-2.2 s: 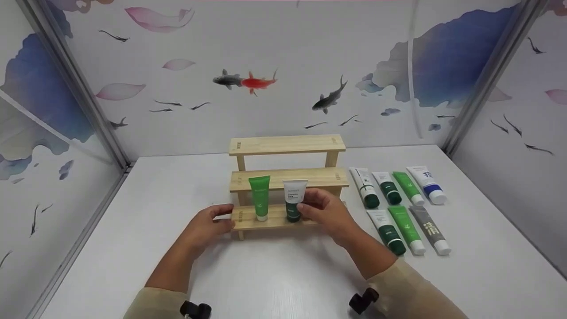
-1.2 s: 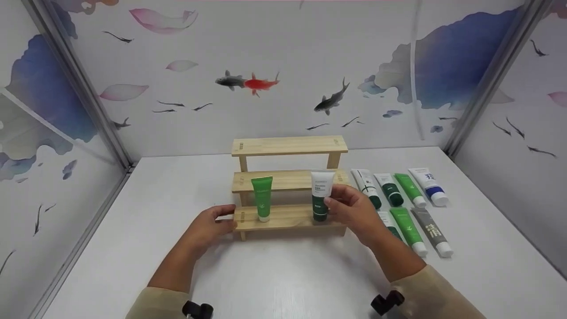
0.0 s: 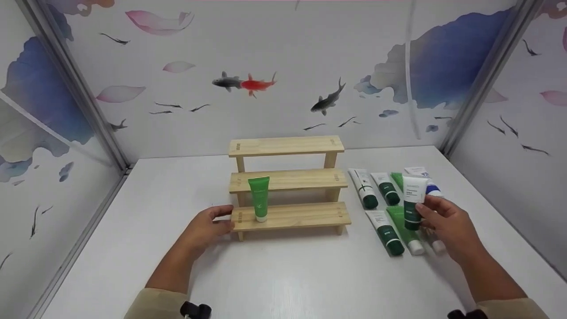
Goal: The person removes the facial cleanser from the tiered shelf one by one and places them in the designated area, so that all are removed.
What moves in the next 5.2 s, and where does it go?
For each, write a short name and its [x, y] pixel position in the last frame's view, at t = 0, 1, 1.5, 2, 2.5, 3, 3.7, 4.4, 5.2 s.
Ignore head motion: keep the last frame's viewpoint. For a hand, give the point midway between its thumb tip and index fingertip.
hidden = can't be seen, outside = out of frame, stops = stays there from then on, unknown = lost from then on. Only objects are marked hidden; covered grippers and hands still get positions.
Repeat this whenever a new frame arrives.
white and dark green cleanser tube: [414, 202] [449, 216] [448, 223] [446, 227] [450, 229] stops
right hand: [419, 201] [457, 213] [456, 219] [452, 220] [459, 219] [452, 207] [387, 201] [330, 204] [282, 200]

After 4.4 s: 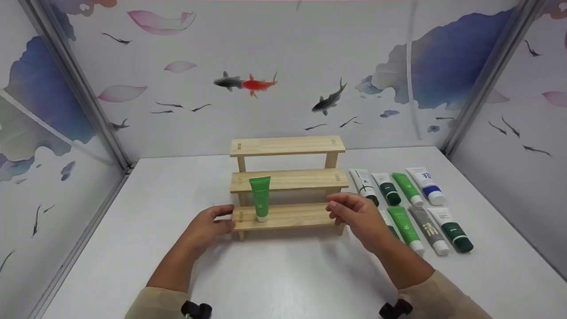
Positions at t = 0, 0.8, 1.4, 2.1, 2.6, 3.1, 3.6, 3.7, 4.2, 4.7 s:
light green cleanser tube with white cap: [260, 198] [260, 198] [260, 199] [272, 195] [291, 195] [326, 193] [365, 189] [372, 190] [403, 188] [441, 190]
right hand: [331, 204] [283, 199] [268, 202] [279, 201] [298, 201] [331, 199] [367, 195] [373, 195] [406, 194] [443, 195]

